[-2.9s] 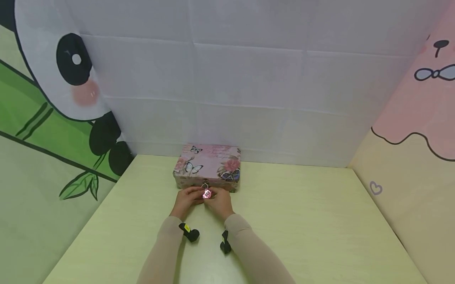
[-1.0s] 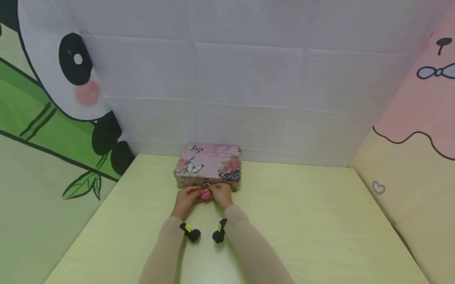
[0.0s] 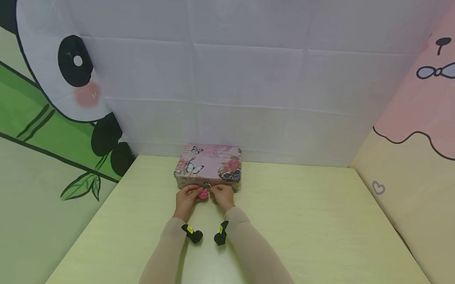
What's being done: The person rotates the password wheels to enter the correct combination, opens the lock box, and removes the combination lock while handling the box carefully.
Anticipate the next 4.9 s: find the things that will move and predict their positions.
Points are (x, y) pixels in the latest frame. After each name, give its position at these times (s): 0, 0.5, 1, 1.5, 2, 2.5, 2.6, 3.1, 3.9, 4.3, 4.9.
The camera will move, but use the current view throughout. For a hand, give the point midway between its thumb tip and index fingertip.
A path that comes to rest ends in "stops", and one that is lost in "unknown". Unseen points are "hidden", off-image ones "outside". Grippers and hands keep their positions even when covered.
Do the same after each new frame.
pink combination padlock: (203, 194) (204, 194) (204, 194) (209, 195) (218, 199) (228, 203) (231, 203) (242, 209) (262, 223) (272, 232) (282, 244)
left hand: (195, 188) (196, 188) (196, 187) (200, 188) (210, 193) (219, 197) (221, 197) (233, 202) (253, 216) (263, 224) (274, 235)
right hand: (204, 189) (205, 189) (205, 189) (210, 189) (219, 192) (228, 195) (231, 196) (242, 200) (261, 215) (271, 223) (281, 234)

